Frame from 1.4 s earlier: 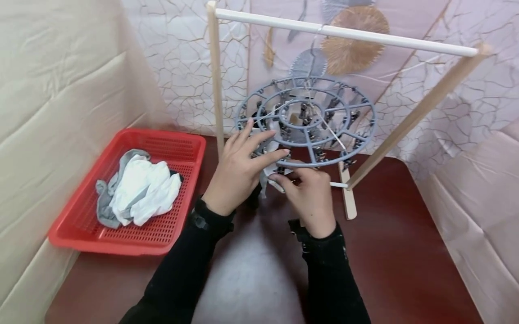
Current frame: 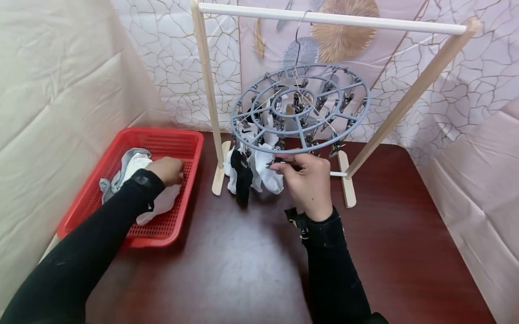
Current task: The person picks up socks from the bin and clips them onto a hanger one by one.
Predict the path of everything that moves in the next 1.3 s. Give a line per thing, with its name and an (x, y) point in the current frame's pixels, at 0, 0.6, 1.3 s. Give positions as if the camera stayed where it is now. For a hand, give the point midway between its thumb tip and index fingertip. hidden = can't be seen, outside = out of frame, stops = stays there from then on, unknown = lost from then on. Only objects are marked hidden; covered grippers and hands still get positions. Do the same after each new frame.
white sock: (161, 199) (238, 188) (259, 190)
left hand: (187, 177) (233, 170) (264, 177)

